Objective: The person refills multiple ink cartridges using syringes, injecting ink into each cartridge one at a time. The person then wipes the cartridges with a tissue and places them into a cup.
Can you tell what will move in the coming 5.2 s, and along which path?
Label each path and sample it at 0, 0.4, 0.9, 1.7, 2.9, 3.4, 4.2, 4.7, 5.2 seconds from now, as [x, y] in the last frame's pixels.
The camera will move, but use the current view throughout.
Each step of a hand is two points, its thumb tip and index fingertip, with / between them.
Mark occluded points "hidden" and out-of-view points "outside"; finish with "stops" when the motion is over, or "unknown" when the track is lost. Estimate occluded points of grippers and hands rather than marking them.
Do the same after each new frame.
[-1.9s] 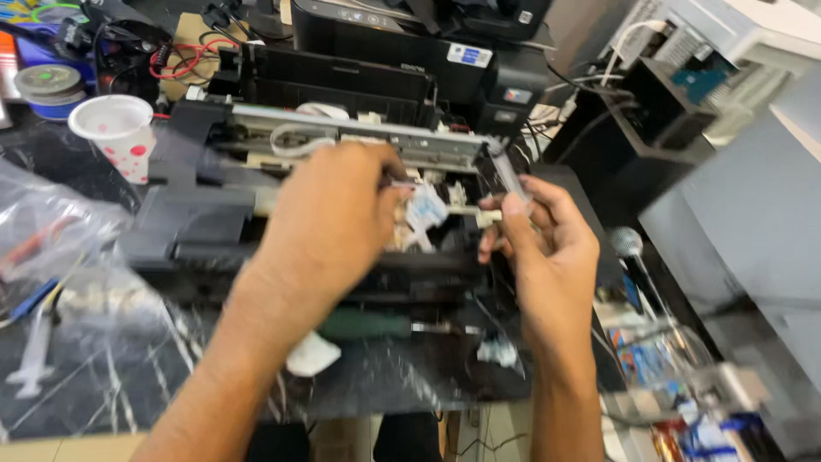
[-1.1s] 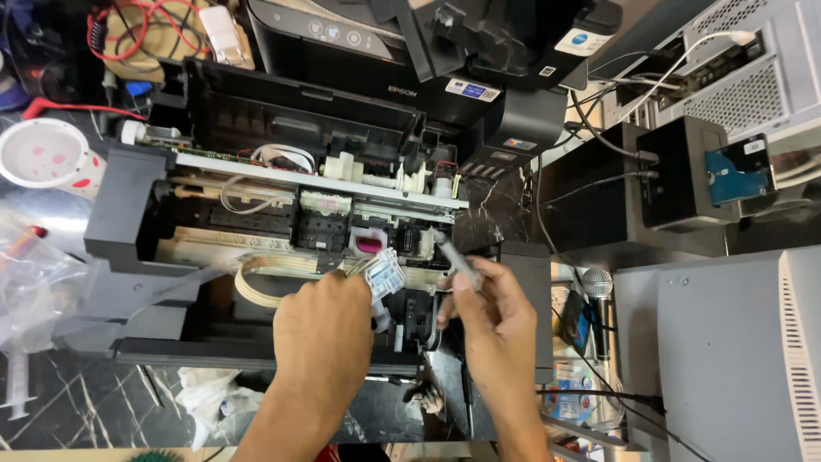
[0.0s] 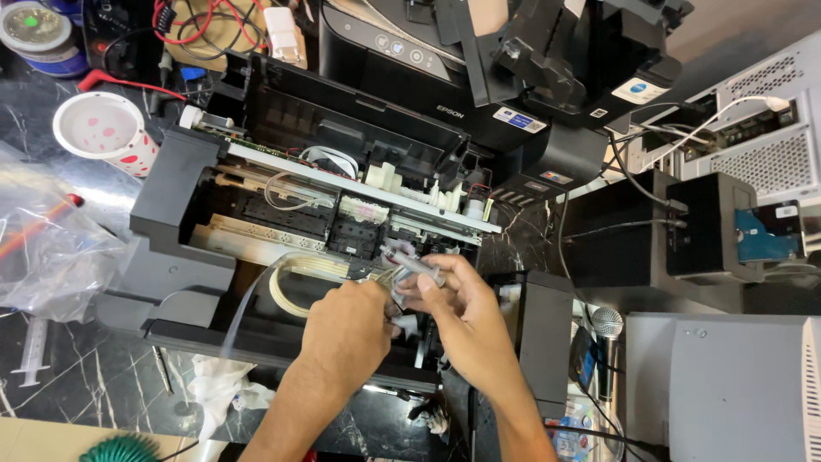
small clear syringe: [418, 267] [457, 264] [481, 281] [460, 309] [457, 311] [451, 309] [450, 316] [448, 312] [447, 309]
white ink cartridge with black window: [400, 321] [409, 323] [419, 307] [382, 300] [392, 292] [390, 293] stops
left hand: [383, 327]/[374, 317] [396, 316]/[398, 305] [394, 310]/[379, 323] [387, 295]/[397, 293] [404, 294]/[399, 274] [409, 307]/[385, 283] [404, 307]/[395, 295] [405, 302]/[395, 287] [404, 298]/[397, 287]
right hand: [420, 279]/[413, 266] [472, 271]/[439, 283] [433, 302]/[452, 296] [469, 312]/[461, 316] [457, 314]/[458, 306] [473, 311]/[474, 304] [476, 324]/[474, 317] stops

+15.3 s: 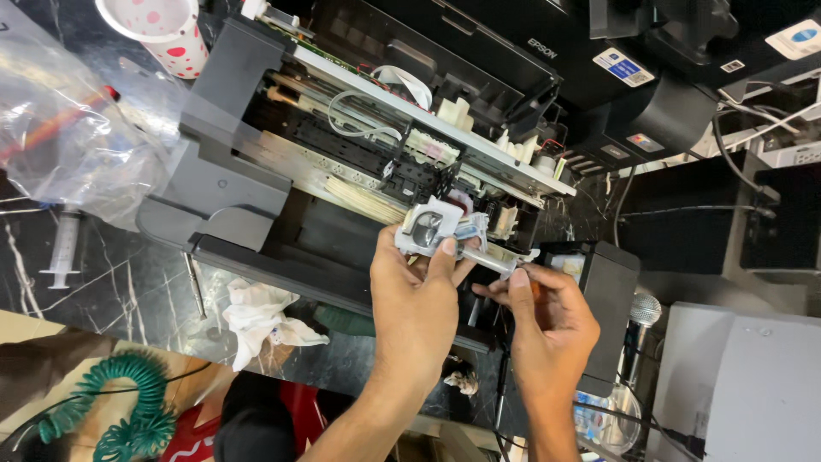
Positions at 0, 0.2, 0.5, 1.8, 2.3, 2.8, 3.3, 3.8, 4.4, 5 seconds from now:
right hand: [519, 279]/[516, 276] [521, 276]/[520, 280] [519, 275]/[517, 282] [507, 280]/[517, 279] [504, 280]/[513, 276] [501, 279]/[514, 282] stops

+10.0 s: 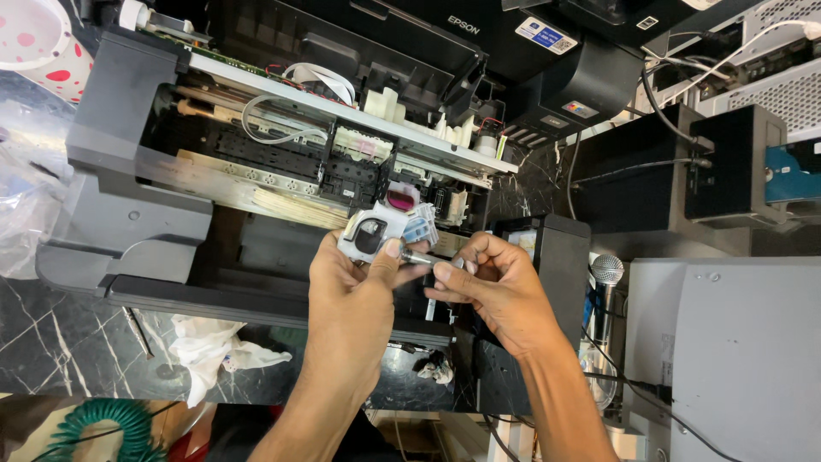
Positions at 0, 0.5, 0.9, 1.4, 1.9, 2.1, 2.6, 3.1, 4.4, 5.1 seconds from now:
small clear syringe: [437, 262] [436, 259] [436, 258] [435, 260] [435, 260] [435, 259] [437, 259] [441, 262] [484, 272] [489, 272]
white ink cartridge with black window: [372, 234] [370, 231] [370, 232] [370, 233] [371, 232] [370, 232] [369, 233] [371, 232] [327, 258] [320, 253]
left hand: [395, 242]/[387, 232] [386, 239]/[383, 239] [385, 239]/[382, 241] [386, 241]/[383, 241] [387, 239]/[383, 242] [388, 238]/[384, 239] [386, 239]/[381, 240] [389, 238]/[388, 227] [308, 273]/[314, 257] [317, 298]/[276, 286]
right hand: [441, 274]/[460, 274] [440, 270]/[465, 272] [439, 271]/[463, 272] [438, 269]/[466, 271] [438, 268]/[472, 274] [438, 268]/[475, 273] [438, 266]/[459, 240] [431, 272]/[433, 249] [480, 281]/[481, 263] [486, 281]/[489, 261]

